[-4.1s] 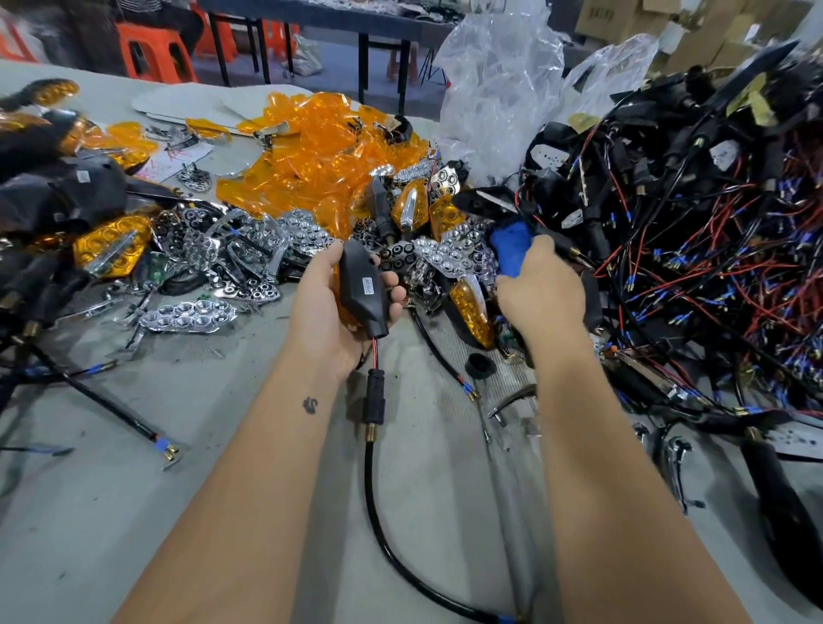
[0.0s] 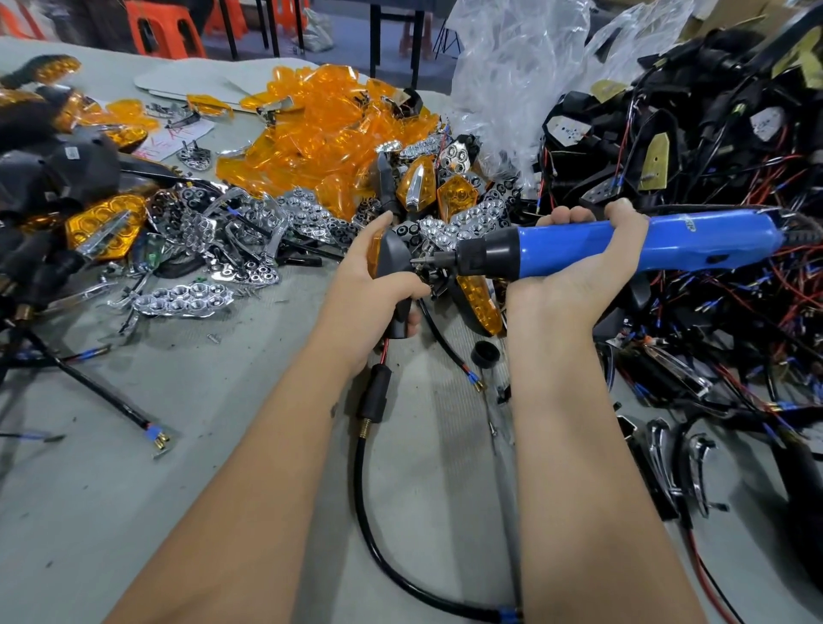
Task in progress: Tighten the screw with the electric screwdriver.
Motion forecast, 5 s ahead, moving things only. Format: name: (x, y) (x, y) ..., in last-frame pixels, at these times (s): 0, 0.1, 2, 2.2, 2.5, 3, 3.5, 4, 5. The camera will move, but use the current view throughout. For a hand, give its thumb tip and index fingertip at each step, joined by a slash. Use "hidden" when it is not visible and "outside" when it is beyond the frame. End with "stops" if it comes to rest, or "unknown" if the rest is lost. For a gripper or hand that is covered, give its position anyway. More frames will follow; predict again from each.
black turn signal lamp with orange lens and cable: (391, 268) (391, 268) (331, 257) (339, 262) (357, 261) (374, 248) (378, 256) (421, 233) (87, 115)
blue electric screwdriver: hidden hidden hidden (537, 209) (518, 227) (527, 258) stops
left hand: (419, 289)/(395, 212) (420, 287)/(392, 210) (296, 211)/(319, 220) (318, 212)/(348, 225) (329, 226)/(365, 223) (373, 220)/(383, 202) (373, 210)/(396, 204) (412, 207)/(422, 212) (9, 101)/(31, 138)

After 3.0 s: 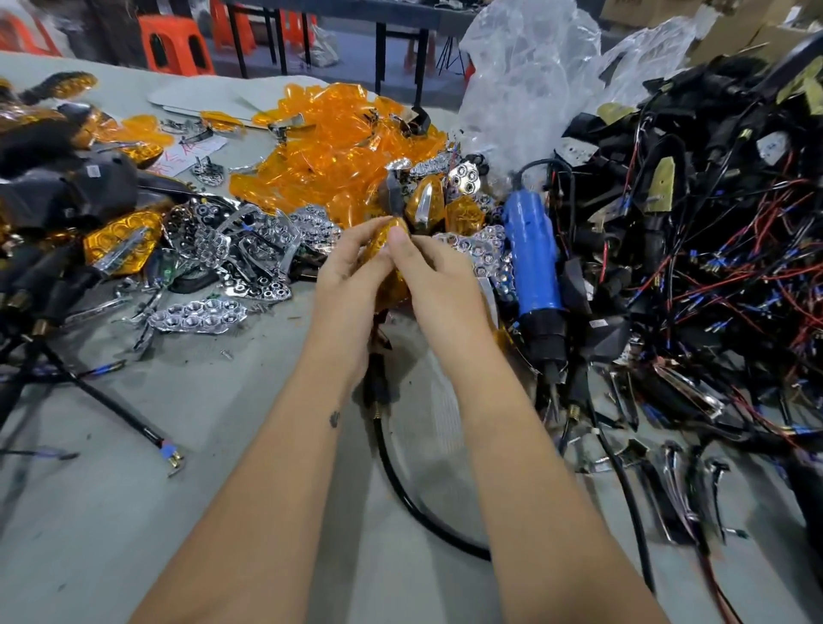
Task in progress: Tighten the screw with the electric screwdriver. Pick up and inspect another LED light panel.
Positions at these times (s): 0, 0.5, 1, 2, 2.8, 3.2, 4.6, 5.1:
black turn signal lamp with orange lens and cable: (387, 266) (392, 275) (435, 253) (116, 138) (203, 280) stops
black lamp housing with white LED panel and cable: hidden hidden hidden hidden hidden hidden (366, 231) (288, 222)
left hand: (388, 240)/(399, 223) (391, 231)/(412, 225) (430, 230)/(436, 232) (42, 125)/(60, 161) (506, 307)/(513, 288) (542, 322)/(560, 307) (350, 221)/(391, 240) (281, 235)/(290, 223)
right hand: (393, 227)/(374, 247) (401, 235)/(382, 235) (465, 218)/(416, 217) (295, 240)/(278, 249) (582, 230)/(563, 233) (636, 239)/(664, 213) (358, 256)/(335, 270) (379, 385)/(400, 374)

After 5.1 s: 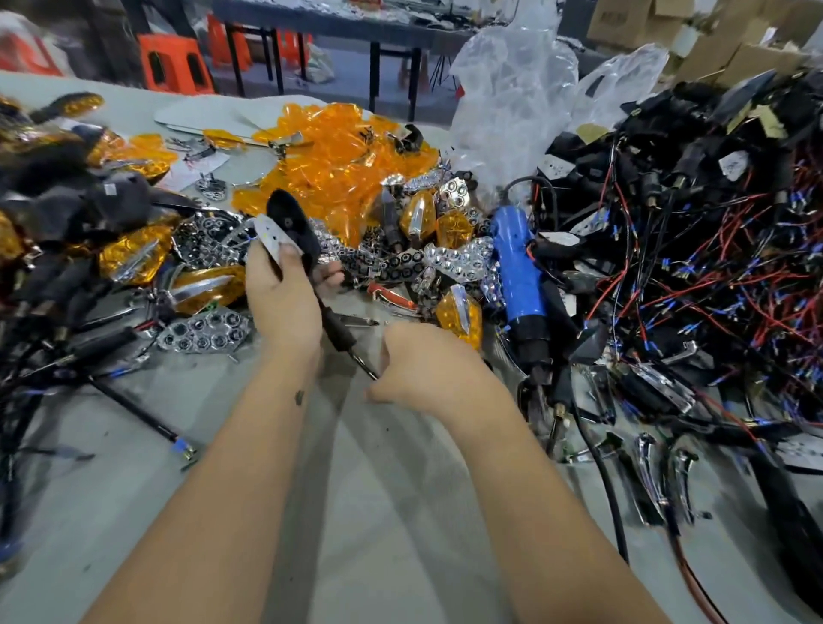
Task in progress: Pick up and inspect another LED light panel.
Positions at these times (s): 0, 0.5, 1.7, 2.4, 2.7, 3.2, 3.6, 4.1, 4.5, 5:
black lamp housing with white LED panel and cable: (289, 234) (347, 255) (369, 272) (383, 274) (371, 280) (377, 296) (378, 296) (371, 299) (391, 301) (394, 301)
chrome perforated LED reflector: (460, 262) (460, 262) (463, 254) (441, 241) (406, 260) (393, 278) (391, 278) (376, 285) (399, 288) (401, 290)
left hand: (282, 247)/(291, 235) (335, 253)/(331, 258) (368, 275)/(371, 262) (379, 278)/(392, 268) (362, 260)/(376, 276) (359, 250)/(398, 275) (367, 250)/(394, 273) (364, 240)/(406, 287) (400, 257)/(421, 284) (410, 266)/(422, 288)
right hand: (374, 385)/(393, 374) (373, 271)/(371, 273) (457, 241)/(454, 233) (418, 251)/(445, 231) (412, 251)/(427, 237) (385, 269)/(392, 240) (393, 269)/(403, 226) (388, 270)/(384, 237) (418, 257)/(413, 236) (412, 240)/(418, 294)

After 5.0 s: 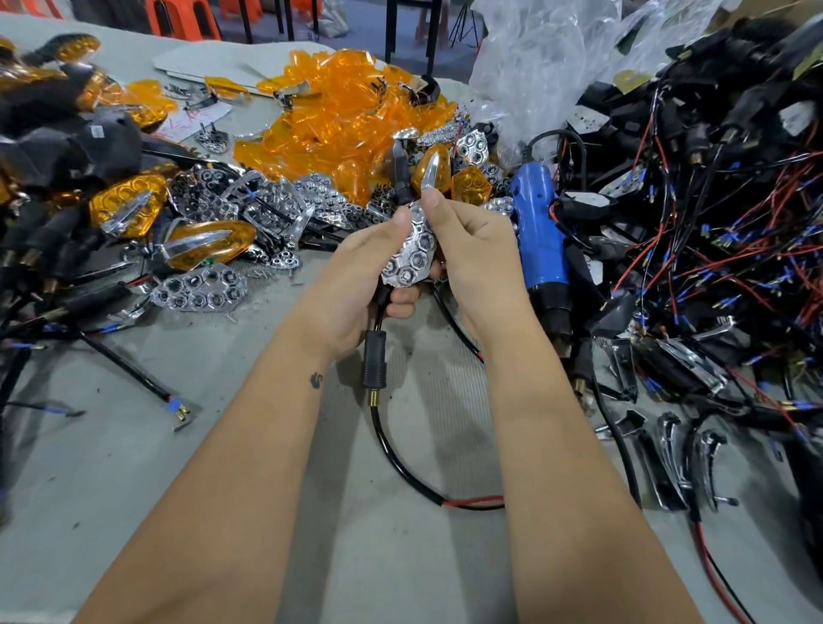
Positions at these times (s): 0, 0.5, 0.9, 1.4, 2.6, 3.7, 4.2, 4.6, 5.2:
black lamp housing with white LED panel and cable: (403, 259) (401, 256) (327, 224) (326, 247) (313, 245) stops
chrome perforated LED reflector: (410, 247) (408, 241) (327, 210) (329, 236) (317, 237) stops
orange translucent lampshade: (471, 185) (471, 185) (471, 185) (471, 185) (429, 194) (351, 204) (381, 210) (369, 200) (414, 230)
chrome trim strip: hidden hidden (364, 285) (364, 285) hidden (372, 282) (383, 274) (416, 246) (433, 210)
left hand: (421, 222)/(434, 246) (427, 250)/(438, 233) (336, 210)/(331, 201) (336, 235)/(305, 209) (407, 211)/(410, 182) (352, 206)/(334, 201) (375, 210)/(373, 210) (372, 217)/(357, 209) (412, 242)/(409, 208)
right hand: (425, 193)/(429, 255) (414, 197)/(408, 233) (503, 181)/(474, 180) (460, 233)/(466, 242) (450, 212)/(442, 205) (403, 279)/(394, 267) (390, 262)/(400, 262) (428, 232)/(446, 231) (445, 216)/(450, 211)

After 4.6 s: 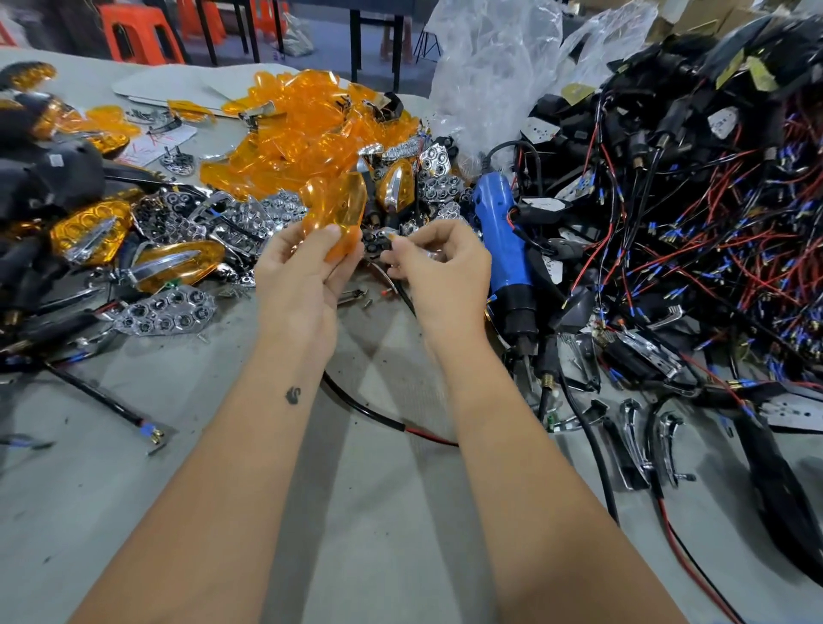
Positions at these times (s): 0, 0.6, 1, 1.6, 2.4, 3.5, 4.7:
orange translucent lampshade: (333, 216) (379, 242) (371, 234) (365, 234) (373, 240) (357, 228) (360, 229)
chrome trim strip: (383, 257) (397, 223) (395, 221) (375, 226) (384, 227) (363, 233) (379, 225)
left hand: (340, 232)/(324, 225) (379, 253)/(374, 222) (376, 253)/(359, 240) (372, 255)/(368, 228) (378, 259)/(374, 229) (359, 229)/(359, 223) (350, 231)/(357, 222)
right hand: (394, 243)/(411, 241) (409, 228)/(413, 222) (408, 224)/(403, 234) (390, 230)/(387, 237) (408, 227)/(407, 250) (369, 243)/(380, 251) (387, 232)/(373, 246)

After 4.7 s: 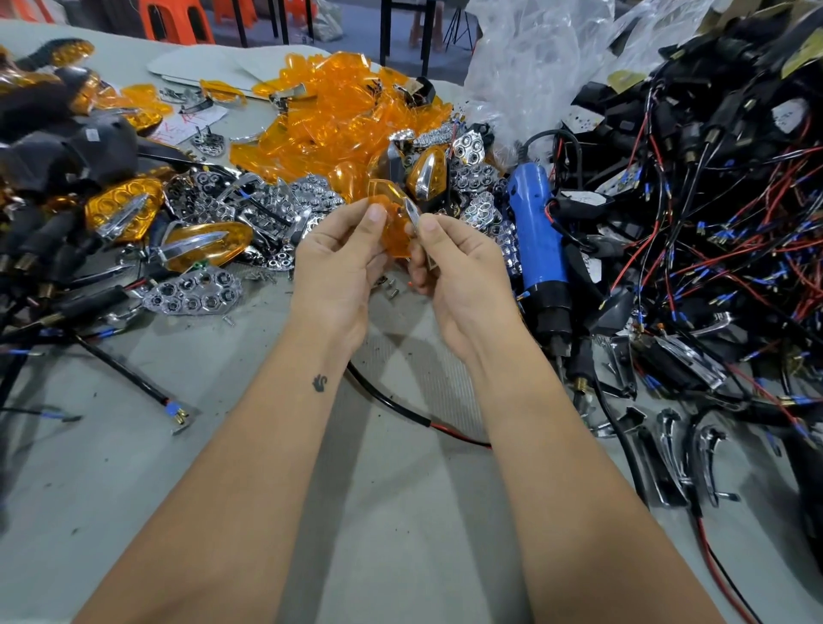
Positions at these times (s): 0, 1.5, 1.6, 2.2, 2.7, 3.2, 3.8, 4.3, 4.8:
orange translucent lampshade: (392, 216) (390, 225) (396, 228) (403, 242) (409, 261) (416, 267) (415, 242) (411, 235) (417, 235)
chrome trim strip: (411, 212) (442, 209) (437, 207) (450, 213) hidden hidden (401, 293) stops
chrome trim strip: hidden hidden hidden hidden hidden (635, 335) (455, 193) (432, 224) (431, 226)
left hand: (382, 218)/(389, 209) (367, 207)/(375, 205) (381, 220)/(382, 212) (408, 233)/(395, 222) (399, 245)/(409, 229) (401, 271)/(423, 255) (408, 248)/(406, 223) (404, 233)/(408, 215) (417, 237)/(419, 215)
right hand: (419, 221)/(404, 234) (439, 216)/(430, 227) (440, 209)/(426, 225) (440, 228)/(445, 227) (661, 338)/(658, 337) (652, 339)/(641, 321) (444, 188)/(462, 165) (442, 219)/(434, 214) (437, 221)/(434, 217)

